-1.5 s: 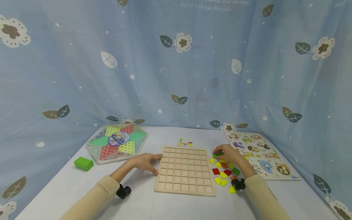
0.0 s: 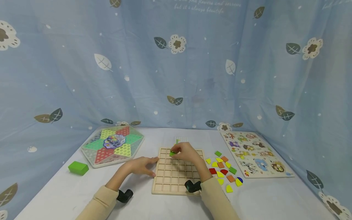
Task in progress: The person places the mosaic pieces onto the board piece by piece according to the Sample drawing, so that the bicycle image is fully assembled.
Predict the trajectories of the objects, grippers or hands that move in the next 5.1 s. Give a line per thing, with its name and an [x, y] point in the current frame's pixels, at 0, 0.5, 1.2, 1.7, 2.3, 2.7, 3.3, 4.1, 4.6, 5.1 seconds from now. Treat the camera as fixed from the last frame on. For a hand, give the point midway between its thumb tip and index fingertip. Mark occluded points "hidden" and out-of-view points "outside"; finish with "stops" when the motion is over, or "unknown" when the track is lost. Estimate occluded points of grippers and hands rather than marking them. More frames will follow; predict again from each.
green square mosaic piece: [172, 154] [168, 159] stops
right hand: [169, 156] [165, 160] [165, 163] [166, 162] [175, 160] [189, 162] [211, 154] [217, 158] stops

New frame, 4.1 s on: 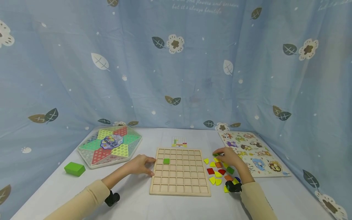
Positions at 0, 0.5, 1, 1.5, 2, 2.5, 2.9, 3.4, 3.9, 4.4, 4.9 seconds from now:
green square mosaic piece: [216, 154] [217, 156] [217, 156] [214, 153] [196, 155] [175, 164] [165, 166] stops
right hand: [215, 158] [216, 158] [216, 158] [213, 154] [195, 156] [171, 166] [163, 167] [163, 168] [167, 168] [183, 170] [201, 161]

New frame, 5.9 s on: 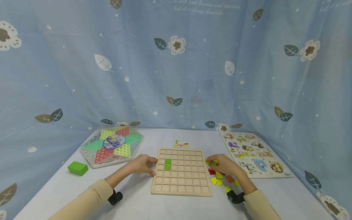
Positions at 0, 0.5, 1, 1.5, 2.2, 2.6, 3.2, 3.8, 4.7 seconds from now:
yellow quarter-circle mosaic piece: [208, 162] [208, 163] [208, 163] [208, 162] [189, 157] [177, 159] [173, 162] stops
right hand: [207, 166] [208, 166] [208, 164] [207, 164] [188, 158] [176, 161] [171, 163] [173, 163] [211, 167]

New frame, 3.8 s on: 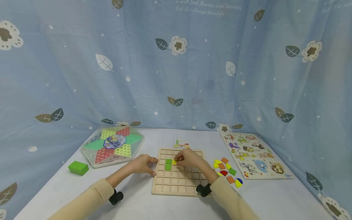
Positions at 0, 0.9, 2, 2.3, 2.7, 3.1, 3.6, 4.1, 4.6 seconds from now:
green square mosaic piece: [232, 172] hidden [233, 171] [232, 172] [222, 170] [207, 169] [187, 166] [174, 166] [168, 171]
right hand: [174, 163] [212, 167] [231, 176] [230, 176] [220, 173] [205, 171] [185, 169] [172, 168] [165, 173]

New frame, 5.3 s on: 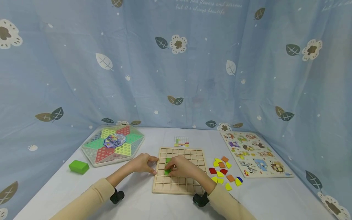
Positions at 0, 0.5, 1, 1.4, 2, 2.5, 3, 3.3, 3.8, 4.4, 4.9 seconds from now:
right hand: [165, 175] [167, 173] [179, 174] [196, 173] [212, 176] [214, 184] [214, 184] [215, 184] [214, 183] [214, 183] [209, 181]

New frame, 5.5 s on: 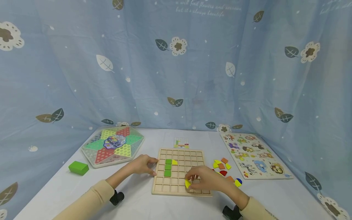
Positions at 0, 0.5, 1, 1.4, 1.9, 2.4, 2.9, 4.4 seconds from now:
yellow quarter-circle mosaic piece: [187, 184] [169, 182] [161, 181] stops
right hand: [185, 186] [166, 185] [159, 183] [159, 182] [158, 182] [158, 183] [175, 185] [225, 193]

